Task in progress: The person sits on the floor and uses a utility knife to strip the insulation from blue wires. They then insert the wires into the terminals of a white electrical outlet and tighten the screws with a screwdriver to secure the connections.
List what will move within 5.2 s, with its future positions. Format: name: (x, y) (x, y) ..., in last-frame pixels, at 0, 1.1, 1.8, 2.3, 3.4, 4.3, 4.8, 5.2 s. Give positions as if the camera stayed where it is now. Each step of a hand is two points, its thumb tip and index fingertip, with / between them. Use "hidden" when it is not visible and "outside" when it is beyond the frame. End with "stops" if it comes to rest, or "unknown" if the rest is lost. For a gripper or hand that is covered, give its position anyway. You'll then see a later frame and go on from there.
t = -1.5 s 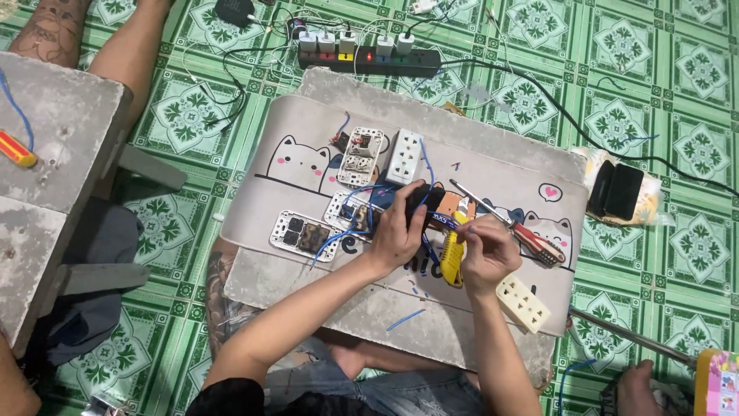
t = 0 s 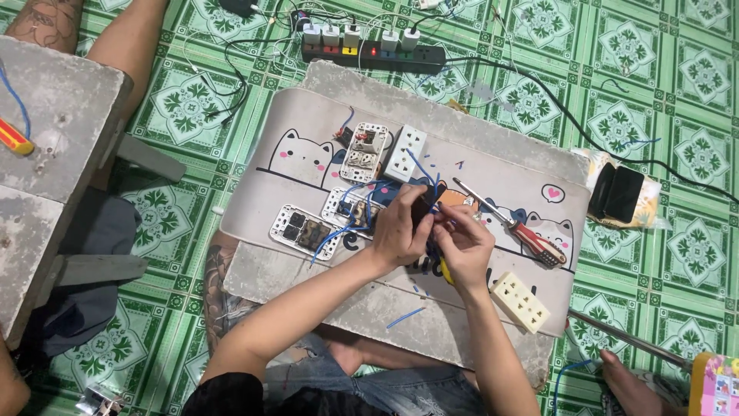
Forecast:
black socket base with blue wires: (423, 208) (438, 226) (433, 227) (435, 227) (428, 223) stops
left hand: (431, 216)/(427, 188) (454, 256)/(453, 207) (448, 236)/(453, 215) (452, 245)/(452, 217) (446, 225)/(450, 211) (445, 229)/(452, 211) stops
right hand: (433, 225)/(439, 206) (464, 207)/(459, 210) (464, 208)/(465, 206) (466, 209)/(473, 207) (453, 211)/(467, 195) (457, 202)/(445, 208) (448, 209)/(446, 202) (448, 217)/(449, 208)

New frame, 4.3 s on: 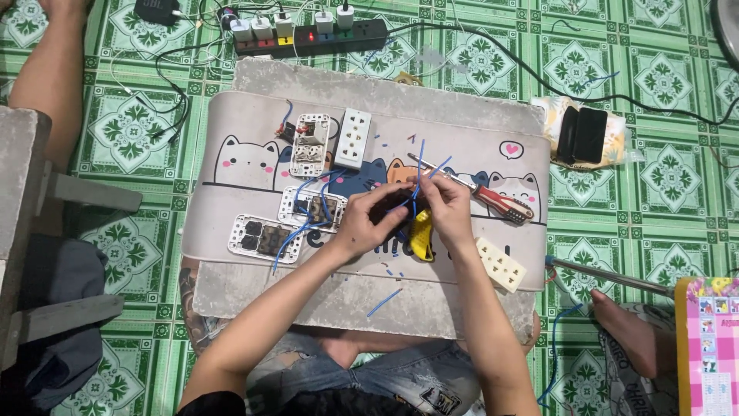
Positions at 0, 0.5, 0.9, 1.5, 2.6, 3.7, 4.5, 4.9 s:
black socket base with blue wires: (394, 203) (393, 208) (391, 206) (394, 197) (395, 200) (393, 207) (419, 162) (393, 173)
left hand: (409, 209)/(412, 189) (411, 212)/(411, 191) (409, 212)/(408, 193) (413, 204)/(409, 186) (417, 204)/(404, 171) (418, 210)/(413, 198) (408, 200)/(395, 203) (400, 193)/(402, 201)
right hand: (419, 178)/(409, 186) (412, 187)/(408, 181) (414, 195)/(415, 186) (415, 183)/(420, 177) (411, 194)/(412, 183) (414, 206)/(416, 201) (447, 172)/(446, 172) (407, 204)/(408, 205)

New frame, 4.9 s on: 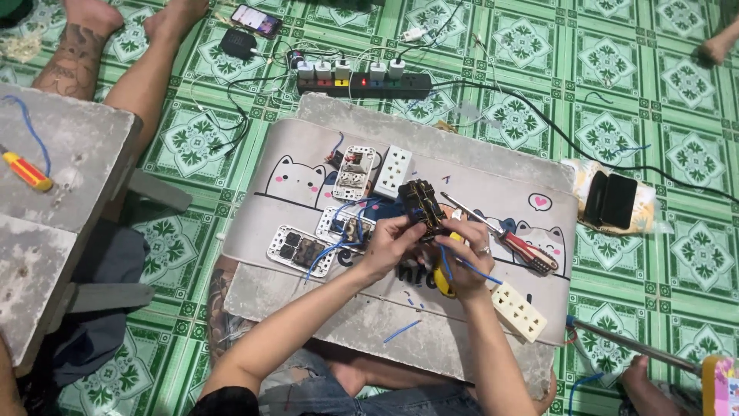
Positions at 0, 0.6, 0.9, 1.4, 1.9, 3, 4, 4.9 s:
black socket base with blue wires: (423, 208) (415, 198) (413, 201) (417, 216) (412, 215) (446, 180) (422, 201) (418, 196)
cream three-socket outlet cover: (517, 311) (517, 311) (517, 311) (517, 311) (517, 311) (517, 311) (517, 311) (496, 229)
left hand: (427, 227)/(428, 235) (430, 227)/(417, 224) (434, 229)/(425, 220) (437, 231)/(430, 224) (436, 226)/(431, 225) (419, 233)/(410, 189) (422, 214)/(409, 197) (416, 205)/(407, 194)
right hand: (433, 238)/(435, 238) (440, 226)/(443, 224) (442, 222)/(448, 220) (440, 223)/(452, 217) (441, 221)/(453, 213) (473, 207)/(481, 206) (452, 212)/(469, 196) (490, 241)/(523, 218)

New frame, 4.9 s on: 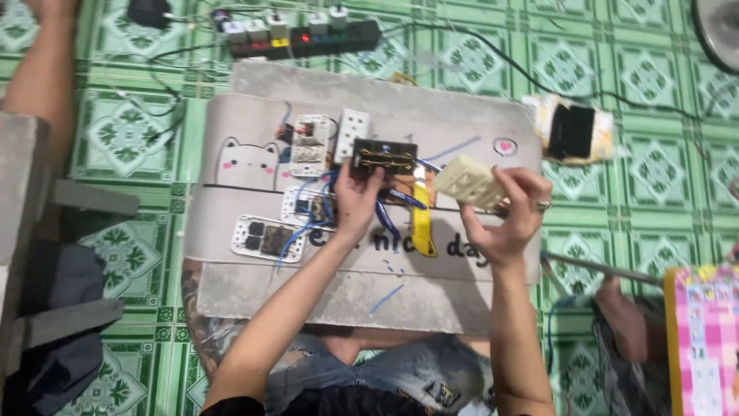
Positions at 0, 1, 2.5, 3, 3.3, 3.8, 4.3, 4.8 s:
black socket base with blue wires: (385, 157) (391, 163) (405, 178) stops
cream three-socket outlet cover: (469, 183) (427, 183) (424, 228) (423, 227) (439, 224) stops
left hand: (383, 167)/(372, 156) (392, 175)/(384, 161) (397, 186)/(406, 174) (396, 187)/(403, 174) (396, 187)/(401, 171) (394, 187)/(400, 171) stops
right hand: (463, 196)/(495, 168) (417, 198)/(440, 165) (411, 191)/(417, 196) (413, 197)/(414, 195) (418, 184)/(421, 188) stops

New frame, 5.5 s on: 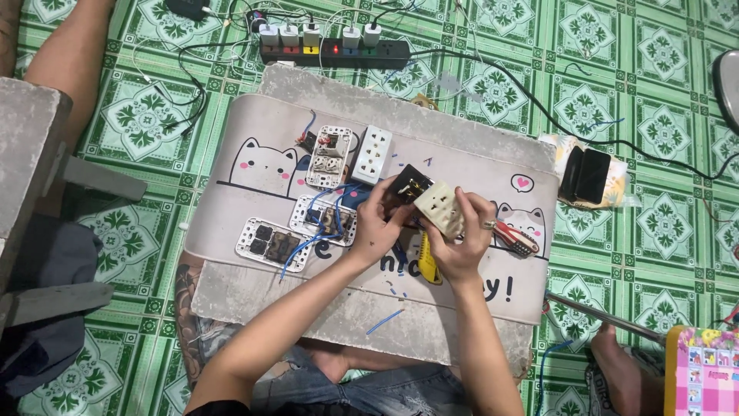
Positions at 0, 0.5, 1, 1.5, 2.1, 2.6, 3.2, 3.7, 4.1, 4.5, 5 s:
black socket base with blue wires: (411, 187) (411, 189) (411, 188) (412, 187) (411, 189) (409, 190) (403, 183) (400, 166) (425, 185) (433, 183) (439, 189)
cream three-socket outlet cover: (442, 209) (432, 206) (433, 206) (433, 206) (429, 204) (426, 206) (416, 200) (397, 182) (418, 200) (426, 202) (437, 207)
left hand: (411, 204)/(405, 177) (408, 213)/(413, 181) (408, 211)/(414, 182) (408, 214)/(414, 185) (399, 202)/(411, 194) (417, 214)/(410, 197) (422, 215)/(403, 188) (393, 194)/(377, 175) (413, 208)/(397, 174) (423, 218)/(407, 182) (414, 207)/(409, 186)
right hand: (422, 214)/(456, 188) (414, 215)/(443, 192) (414, 213)/(447, 190) (415, 217)/(445, 188) (417, 219)/(442, 187) (415, 219)/(438, 188) (414, 217)/(436, 186) (418, 227)/(420, 230) (424, 216)/(442, 196) (437, 214)/(445, 194) (453, 211)/(460, 196)

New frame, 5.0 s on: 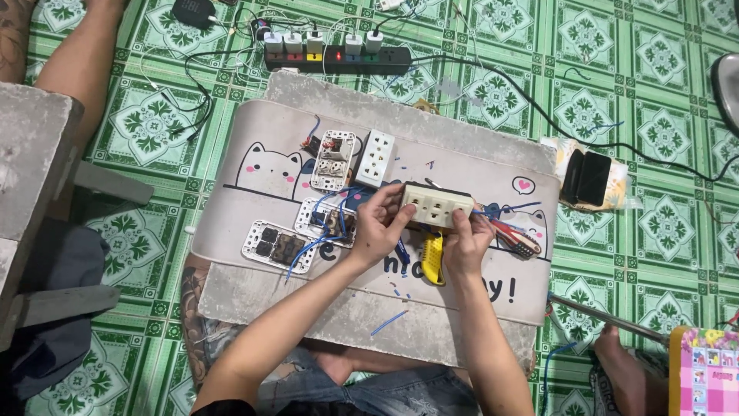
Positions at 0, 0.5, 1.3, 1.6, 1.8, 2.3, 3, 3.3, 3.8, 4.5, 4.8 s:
cream three-socket outlet cover: (436, 208) (422, 207) (455, 316) (464, 304) (454, 307) stops
white outlet plate with blue wires: (327, 223) (327, 223) (327, 223) (327, 223) (327, 223) (338, 224) (344, 235) (347, 241) (332, 234) stops
left hand: (414, 208)/(409, 187) (422, 226)/(411, 189) (446, 336)/(450, 296) (447, 321)/(456, 282) (431, 314)/(431, 288) (331, 245)/(339, 204) (353, 257)/(348, 212) (359, 275)/(353, 225) (326, 191)/(329, 145) (325, 174)/(304, 151) (319, 189)/(310, 154)
right hand: (453, 213)/(460, 198) (477, 230)/(494, 199) (497, 307)/(498, 309) (510, 311)/(510, 310) (504, 311)/(506, 308) (496, 316)/(497, 313) (501, 316)/(502, 312) (501, 315)/(502, 312) (479, 314)/(481, 309) (498, 335)/(499, 335) (544, 358)/(539, 356)

